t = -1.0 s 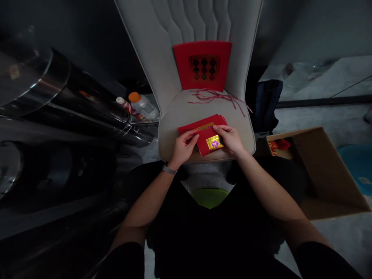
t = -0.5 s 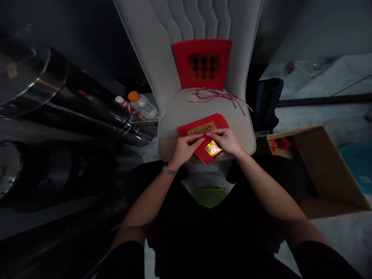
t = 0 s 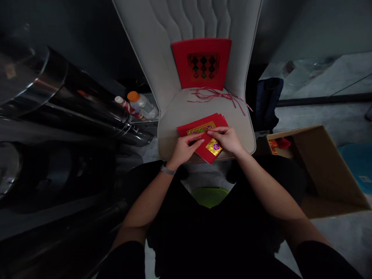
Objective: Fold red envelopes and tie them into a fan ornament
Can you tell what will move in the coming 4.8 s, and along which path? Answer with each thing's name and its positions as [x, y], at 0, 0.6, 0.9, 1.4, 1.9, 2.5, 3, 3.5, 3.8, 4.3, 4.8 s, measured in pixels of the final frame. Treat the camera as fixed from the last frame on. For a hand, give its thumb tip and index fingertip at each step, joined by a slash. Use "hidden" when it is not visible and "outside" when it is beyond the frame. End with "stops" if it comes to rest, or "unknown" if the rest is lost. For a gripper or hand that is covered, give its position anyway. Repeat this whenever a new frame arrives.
red envelope with gold foil: [209, 147] [202, 144] [202, 140] [204, 137] [205, 137] [205, 137] [206, 136] [206, 138] [204, 137] [204, 140] [203, 140]
left hand: [204, 140]/[204, 133] [197, 134]/[197, 133] [194, 131]/[193, 131] [193, 131]/[192, 130] [194, 131]/[193, 131] [195, 131]/[193, 131] [195, 131]/[193, 132] [196, 133]/[194, 133] [195, 132]/[192, 132] [196, 133]/[195, 131] [196, 133]/[196, 132]
right hand: [207, 133]/[207, 133] [207, 141]/[209, 139] [211, 136]/[217, 131] [212, 131]/[214, 131] [214, 127]/[214, 128] [211, 131]/[212, 130] [211, 129]/[212, 131] [215, 126]/[216, 127] [213, 129]/[215, 129] [210, 134]/[214, 133] [208, 138]/[212, 138]

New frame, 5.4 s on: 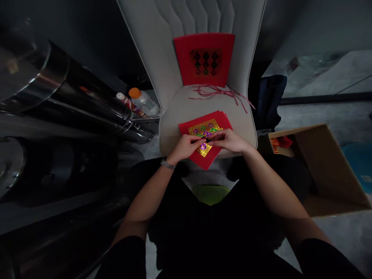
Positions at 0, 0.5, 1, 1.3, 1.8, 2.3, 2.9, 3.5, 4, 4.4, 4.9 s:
red envelope with gold foil: [205, 152] [208, 148] [198, 141] [197, 144] [214, 139] [210, 132] [204, 131] [203, 131] [197, 131] [189, 122] [190, 121]
left hand: [207, 141]/[206, 145] [207, 132]/[207, 132] [195, 124]/[194, 126] [195, 128]/[193, 130] [204, 141]/[204, 143] [198, 128]/[196, 128] [180, 133]/[188, 133] [201, 140]/[199, 127] [197, 135]/[197, 128] [183, 122]/[185, 120] [188, 127]/[189, 123]
right hand: [209, 144]/[209, 143] [209, 135]/[208, 135] [213, 139]/[213, 139] [219, 135]/[220, 134] [221, 129]/[223, 129] [220, 126]/[221, 121] [226, 122]/[228, 115] [223, 133]/[223, 120] [222, 133]/[220, 126] [221, 134]/[219, 124] [221, 134]/[218, 128]

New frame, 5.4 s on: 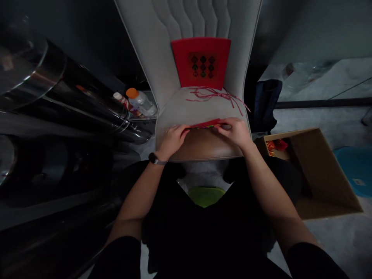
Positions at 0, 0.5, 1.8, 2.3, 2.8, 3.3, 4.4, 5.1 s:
stack of red envelopes: [203, 125] [201, 129] [192, 128] [201, 122] stops
red envelope with gold foil: hidden hidden [200, 126] [204, 125] [199, 133] [201, 136] [203, 134] [201, 137]
left hand: [188, 132]/[190, 128] [190, 128]/[190, 123] [195, 117]/[195, 112] [198, 128]/[200, 120] [194, 125]/[197, 123] [195, 127]/[199, 127] [195, 127]/[197, 128] [193, 128]/[195, 129]
right hand: [216, 127]/[216, 123] [219, 123]/[222, 120] [201, 139]/[198, 118] [208, 128]/[212, 122] [213, 128]/[220, 127] [209, 130]/[215, 128] [209, 126]/[212, 126] [213, 127]/[221, 126]

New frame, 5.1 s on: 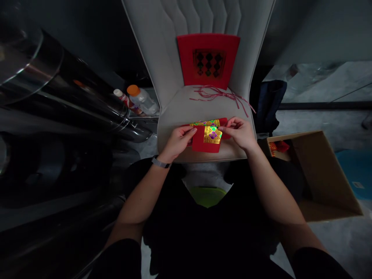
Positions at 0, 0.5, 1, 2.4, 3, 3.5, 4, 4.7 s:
stack of red envelopes: [208, 123] [208, 123] [208, 123] [208, 123] [208, 123] [208, 123] [208, 123] [206, 131]
red envelope with gold foil: [207, 139] [206, 137] [207, 137] [205, 137] [202, 134] [203, 147] [198, 131] [198, 135]
left hand: [199, 129]/[200, 130] [199, 128]/[200, 131] [199, 129]/[201, 131] [197, 127]/[197, 129] [193, 126]/[193, 128] [193, 145]/[193, 144] [190, 126]/[191, 120] [191, 136]/[191, 127]
right hand: [220, 129]/[228, 127] [217, 127]/[217, 128] [217, 125]/[217, 126] [212, 133]/[216, 134] [209, 140]/[211, 141] [213, 155]/[213, 155] [206, 133]/[210, 135] [219, 130]/[225, 123]

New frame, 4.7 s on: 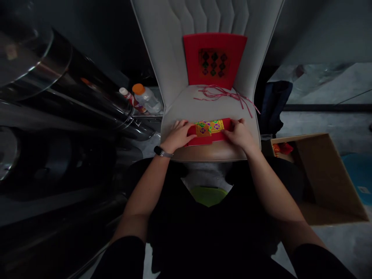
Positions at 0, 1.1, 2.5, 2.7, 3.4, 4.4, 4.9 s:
left hand: [195, 136]/[195, 126] [197, 132]/[193, 121] [201, 132]/[195, 129] [201, 133]/[195, 129] [201, 132]/[196, 129] stops
right hand: [223, 130]/[228, 123] [225, 128]/[233, 115] [216, 131]/[214, 127] [215, 130]/[212, 127] [214, 129]/[214, 129] stops

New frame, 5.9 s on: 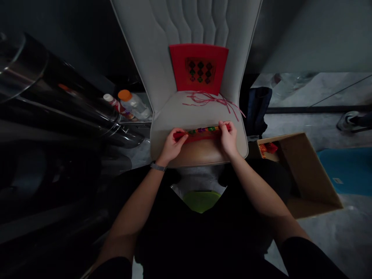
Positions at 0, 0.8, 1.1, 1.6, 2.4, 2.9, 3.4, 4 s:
stack of red envelopes: [201, 132] [192, 134] stops
red string: hidden [221, 104] [197, 112] [187, 120] [199, 125] [197, 130] stops
left hand: [187, 136]/[183, 133] [179, 132]/[173, 130] [179, 136]/[176, 133] [190, 150]/[189, 136] [187, 139]/[188, 132] [188, 142]/[186, 133] [179, 141]/[180, 132] [181, 143]/[179, 132]
right hand: [220, 121]/[222, 128] [233, 117]/[232, 118] [209, 137]/[209, 137] [214, 160]/[204, 153] [216, 128]/[214, 129] [193, 141]/[195, 144] [195, 140]/[197, 144] [195, 138]/[198, 143]

